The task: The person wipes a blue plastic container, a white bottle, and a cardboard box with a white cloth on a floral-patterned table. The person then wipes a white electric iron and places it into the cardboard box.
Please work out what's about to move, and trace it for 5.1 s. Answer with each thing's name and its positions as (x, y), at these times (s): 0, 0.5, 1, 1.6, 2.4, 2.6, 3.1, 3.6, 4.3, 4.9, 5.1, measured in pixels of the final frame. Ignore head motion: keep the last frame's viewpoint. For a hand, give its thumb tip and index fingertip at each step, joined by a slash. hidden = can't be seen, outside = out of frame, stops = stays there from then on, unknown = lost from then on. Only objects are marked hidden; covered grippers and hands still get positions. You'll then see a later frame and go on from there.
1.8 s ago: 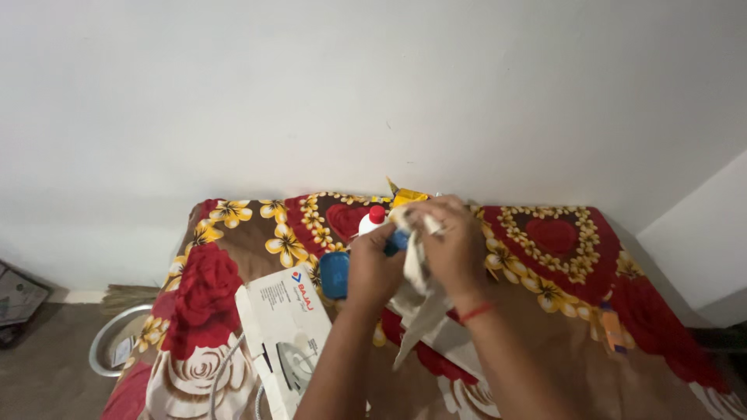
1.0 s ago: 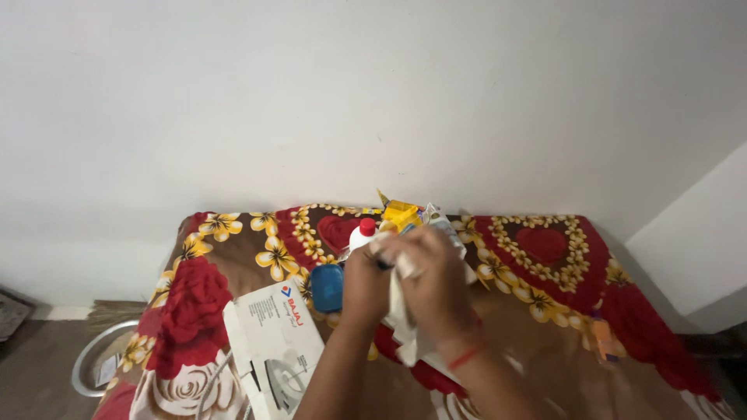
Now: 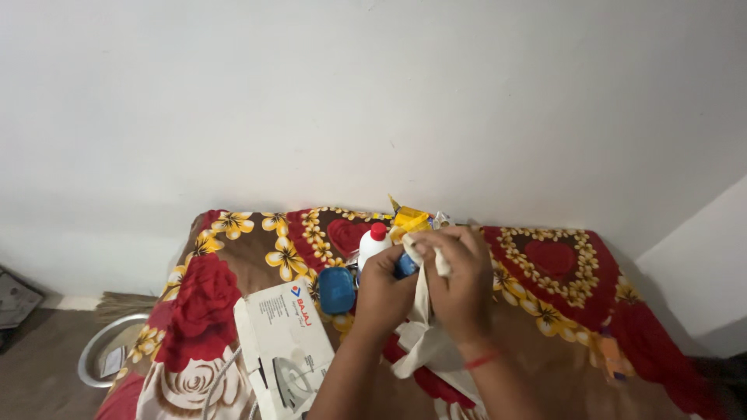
blue plastic soap dish: (407, 265) (420, 262) (418, 250) (443, 236) (430, 249) (422, 254) (419, 246) (429, 248) (420, 251) (430, 256) (395, 233)
white cloth: (425, 313) (424, 328) (484, 251) (433, 299) (433, 313) (432, 311) (437, 288) (447, 257) (480, 245) (490, 254) (426, 245)
left hand: (429, 272)/(429, 260) (434, 278)/(432, 262) (419, 272)/(413, 258) (432, 268)/(432, 260) (432, 264)/(425, 261) (432, 258)/(424, 255) (427, 262)/(417, 253) (438, 268)/(445, 253) (433, 276)/(426, 262) (418, 237)/(438, 241) (385, 229)/(421, 228)
right hand: (428, 244)/(425, 235) (454, 239)/(440, 242) (506, 192)/(505, 188) (433, 251)/(434, 243) (431, 248)/(431, 240) (429, 239)/(429, 233) (434, 241)/(430, 235) (453, 208)/(448, 206) (522, 170)/(506, 180) (540, 173)/(536, 162) (410, 240)/(408, 201)

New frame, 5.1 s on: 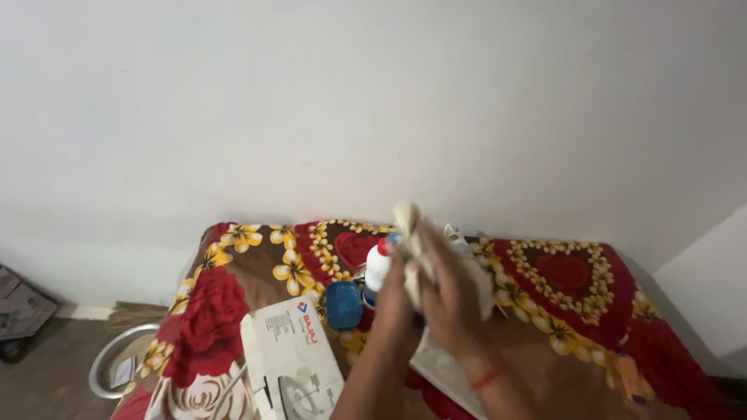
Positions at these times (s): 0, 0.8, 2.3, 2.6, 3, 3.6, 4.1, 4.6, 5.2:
blue plastic soap dish: (399, 251) (411, 269) (419, 258) (425, 253) (418, 257) (409, 257) (439, 276) (450, 279) (464, 254)
white cloth: (430, 266) (438, 284) (420, 308) (436, 284) (436, 334) (473, 301) (464, 350) stops
left hand: (389, 247)/(426, 246) (395, 253)/(389, 243) (384, 254)/(420, 261) (408, 242)/(433, 259) (398, 252)/(424, 268) (391, 242)/(397, 236) (423, 256)/(433, 249) (417, 278)/(412, 276) (456, 275)/(447, 257)
right hand: (413, 260)/(412, 221) (441, 237)/(442, 222) (413, 296)/(403, 270) (437, 257)/(433, 240) (431, 290)/(422, 274) (480, 271)/(483, 244) (454, 264)/(459, 260) (462, 282)/(462, 266) (478, 277)/(482, 259)

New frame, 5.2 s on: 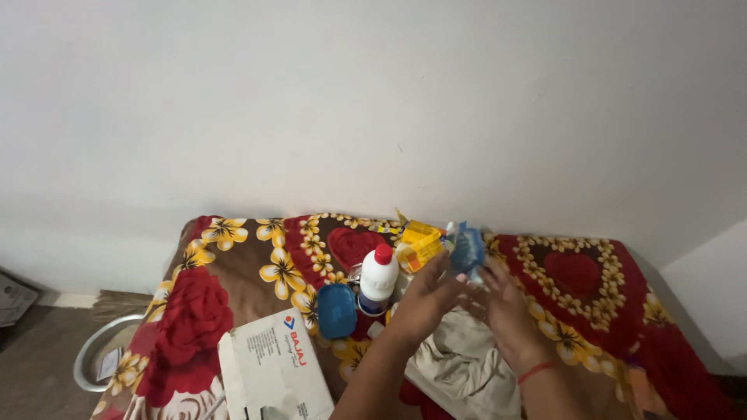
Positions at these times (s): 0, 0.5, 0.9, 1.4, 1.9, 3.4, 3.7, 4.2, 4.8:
white cloth: (461, 359) (461, 359) (461, 359) (468, 340) (469, 341) (498, 374) (473, 363) (455, 347) (464, 314)
small orange bottle with purple cap: (641, 386) (641, 386) (641, 386) (641, 386) (641, 386) (544, 330) (455, 324) hidden hidden
left hand: (460, 280)/(449, 256) (475, 293)/(487, 282) (476, 301)/(473, 293) (458, 379)/(445, 332) (458, 320)/(460, 334) (503, 351)/(488, 321) (447, 322)/(445, 323) (447, 319)/(468, 327) (440, 296)/(460, 294)
right hand: (483, 278)/(486, 256) (475, 295)/(466, 278) (473, 301)/(458, 290) (468, 351)/(471, 324) (471, 370)/(473, 334) (527, 342)/(533, 320) (473, 354)/(485, 323) (460, 348)/(477, 322) (458, 332)/(478, 291)

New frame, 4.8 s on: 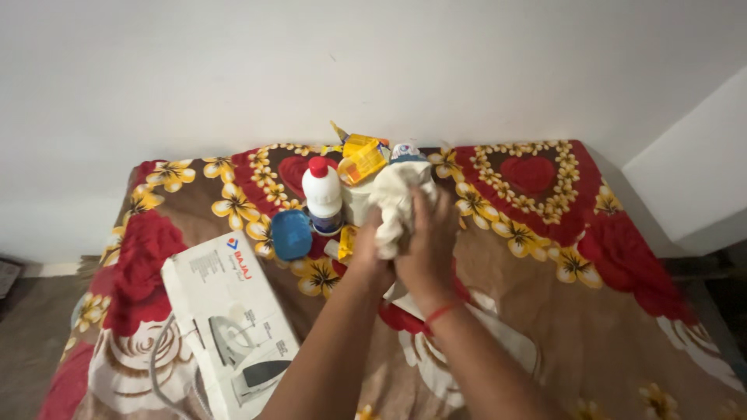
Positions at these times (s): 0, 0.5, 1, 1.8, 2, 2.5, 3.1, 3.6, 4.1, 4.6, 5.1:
white cloth: (397, 204) (442, 181) (419, 201) (383, 201) (333, 255) (351, 222) (386, 223) (381, 225) (453, 226) (433, 241) (411, 291)
small orange bottle with purple cap: hidden (381, 224) (388, 293) (373, 227) (370, 227) (362, 226) (353, 225) (359, 225) (364, 225) (379, 228) (361, 239)
left hand: (385, 199)/(407, 196) (377, 201)/(392, 216) (415, 248)/(406, 250) (371, 195)/(389, 200) (344, 196)/(363, 196) (358, 199)/(395, 199) (370, 214)/(384, 223) (397, 252)/(394, 240) (392, 224)/(381, 220) (400, 233)/(373, 209) (388, 257)/(335, 220)
right hand: (398, 225)/(412, 182) (460, 149)/(457, 134) (422, 184)/(416, 185) (380, 187)/(394, 156) (372, 240)/(370, 203) (361, 211)/(370, 184) (396, 213)/(407, 189) (393, 226)/(400, 209) (468, 208)/(463, 197) (442, 236)/(438, 223) (412, 323)/(423, 265)

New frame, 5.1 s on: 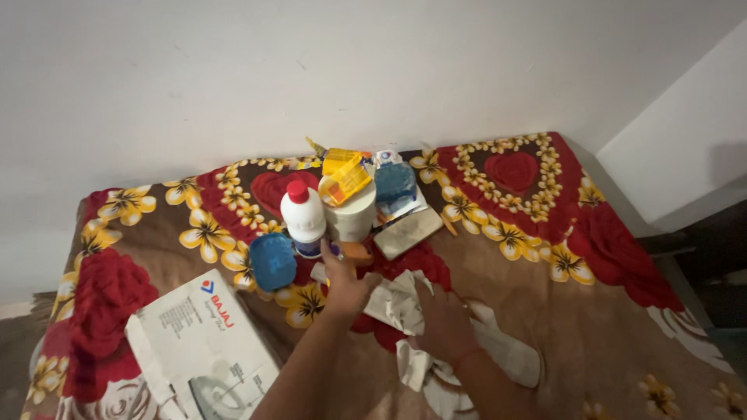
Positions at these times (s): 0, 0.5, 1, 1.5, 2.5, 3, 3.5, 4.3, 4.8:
white cloth: (407, 310) (445, 292) (347, 277) (406, 269) (419, 288) (357, 278) (424, 267) (433, 261) (327, 258)
pale washing bat: (467, 333) (422, 296) (426, 290) (378, 263) (379, 287) (399, 271) (382, 266) (372, 270) (394, 266)
left hand: (380, 274)/(320, 238) (359, 301)/(357, 253) (320, 278)/(315, 261) (328, 198)/(334, 217) (310, 317)/(310, 272) (322, 277)/(305, 288) (334, 253)/(307, 257) (318, 269)/(291, 283) (299, 249)/(294, 256)
right hand: (409, 343)/(416, 280) (454, 329)/(451, 262) (369, 272)/(376, 239) (425, 269)/(427, 236) (439, 259)/(436, 231) (386, 271)/(385, 247) (415, 248)/(422, 233) (442, 245)/(449, 232) (311, 264)/(319, 233)

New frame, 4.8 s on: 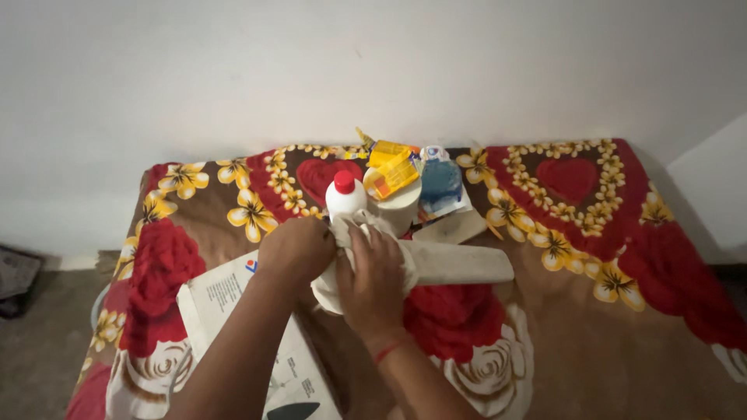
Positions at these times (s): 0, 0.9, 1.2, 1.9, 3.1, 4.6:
white cloth: (360, 251) (399, 242) (396, 279) (262, 329) (274, 333) (267, 344)
pale washing bat: (427, 264) (458, 256) (461, 273) (433, 277) stops
white Bajaj iron cardboard box: (257, 344) (257, 344) (257, 344) (277, 354) (275, 345) (263, 298)
left hand: (332, 239)/(326, 245) (352, 219)/(335, 231) (347, 301)/(349, 279) (250, 295)/(208, 261) (229, 288)/(227, 307) (225, 278)/(208, 245)
right hand: (343, 255)/(353, 225) (406, 245)/(418, 224) (408, 268)/(414, 242) (264, 347)/(249, 298) (278, 338)/(289, 292) (276, 375)/(254, 349)

